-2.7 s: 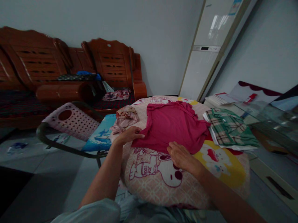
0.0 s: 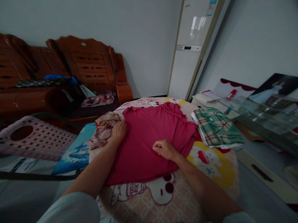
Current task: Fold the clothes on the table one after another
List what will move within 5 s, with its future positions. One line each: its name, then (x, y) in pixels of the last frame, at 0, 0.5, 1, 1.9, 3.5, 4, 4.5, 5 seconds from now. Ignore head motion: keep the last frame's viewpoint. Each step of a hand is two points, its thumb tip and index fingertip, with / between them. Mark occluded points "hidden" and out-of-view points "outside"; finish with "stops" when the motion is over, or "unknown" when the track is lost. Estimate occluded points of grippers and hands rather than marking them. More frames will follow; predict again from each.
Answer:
magenta T-shirt: (152, 138) (157, 136) (158, 137) (158, 137) (157, 135) (157, 135) (158, 135) (160, 135)
left hand: (126, 125)/(126, 123) (155, 129)/(155, 124) (156, 131)/(156, 125) (187, 160)/(186, 159) (176, 148)/(179, 140) (177, 147)/(180, 141) (170, 139)/(169, 131) unknown
right hand: (155, 148)/(154, 151) (197, 133)/(197, 134) unknown

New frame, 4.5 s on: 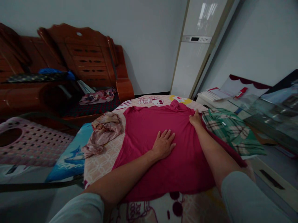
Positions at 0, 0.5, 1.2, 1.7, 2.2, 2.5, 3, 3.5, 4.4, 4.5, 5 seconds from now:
magenta T-shirt: (162, 140) (166, 142) (166, 142) (166, 142) (166, 142) (166, 142) (170, 145) (170, 144) (170, 144) (170, 144) (172, 146)
right hand: (190, 116)/(195, 109) (195, 130)/(194, 125) (193, 138)/(194, 131) (193, 138)/(194, 132) (195, 141)/(192, 137) (179, 175)/(179, 174) (176, 179)/(178, 182) (177, 178)/(179, 182) (178, 191)/(177, 181) (177, 189)/(176, 180) (182, 188)/(183, 187)

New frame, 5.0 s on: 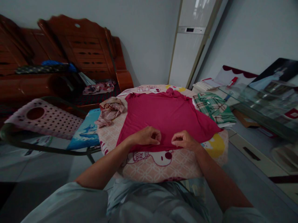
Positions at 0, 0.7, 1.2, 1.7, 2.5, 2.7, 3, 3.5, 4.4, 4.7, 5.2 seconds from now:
magenta T-shirt: (163, 116) (163, 117) (163, 118) (162, 118) (163, 118) (162, 118) (162, 117) (165, 118) (172, 121) stops
left hand: (160, 146)/(159, 144) (153, 149)/(154, 149) (147, 143)/(145, 144) (137, 146)/(131, 147) (131, 130)/(131, 123) (132, 130)/(132, 126) (140, 139)/(140, 141) (132, 108)/(132, 104) (157, 102)/(160, 100) (157, 100)/(161, 98) (152, 101)/(154, 100)
right hand: (171, 145)/(172, 146) (170, 147)/(171, 148) (169, 145)/(174, 147) (164, 144)/(170, 147) (134, 134)/(131, 130) (133, 129)/(130, 127) (139, 123)/(135, 127) (142, 132)/(133, 127) (169, 140)/(164, 129) (169, 141)/(163, 129) (169, 141)/(165, 132)

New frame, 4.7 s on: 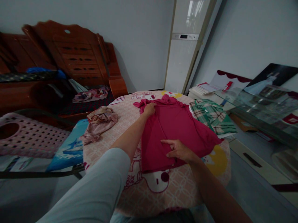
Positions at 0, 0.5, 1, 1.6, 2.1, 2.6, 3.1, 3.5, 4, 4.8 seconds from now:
magenta T-shirt: (169, 129) (168, 130) (168, 129) (169, 129) (169, 130) (162, 131) (155, 133) (154, 134) (154, 134) (156, 135)
left hand: (153, 108)/(157, 105) (146, 110)/(149, 108) (144, 120)/(143, 123) (144, 114)/(142, 116) (145, 109)/(143, 104) (138, 110)/(139, 105) (130, 112)/(131, 108) (157, 114)/(157, 111) (167, 124)/(167, 118) (167, 125)/(169, 119)
right hand: (166, 156)/(160, 141) (166, 157)/(161, 145) (167, 158)/(162, 147) (143, 171)/(148, 164) (148, 167)/(146, 166) (137, 168)/(135, 169) (118, 177)/(118, 177) (155, 142)/(156, 148) (176, 109)/(176, 108) (182, 105)/(179, 103)

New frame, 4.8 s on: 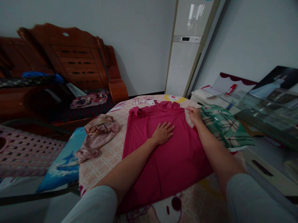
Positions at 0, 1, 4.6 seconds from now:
magenta T-shirt: (162, 146) (160, 143) (156, 146)
right hand: (188, 112)/(184, 109) (215, 151)/(215, 153) (170, 172)/(164, 166)

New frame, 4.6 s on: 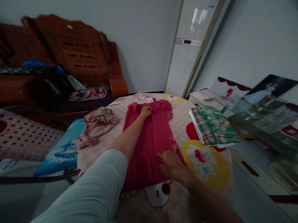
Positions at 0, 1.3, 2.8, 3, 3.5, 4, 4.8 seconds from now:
magenta T-shirt: (151, 140) (150, 140) (149, 139) (148, 138) (149, 136) (148, 124) (148, 123)
right hand: (163, 164)/(158, 158) (181, 160)/(188, 165) (172, 178)/(163, 171) (172, 174)/(163, 169) (173, 167)/(164, 166) (166, 119)/(159, 117) (166, 133)/(164, 128)

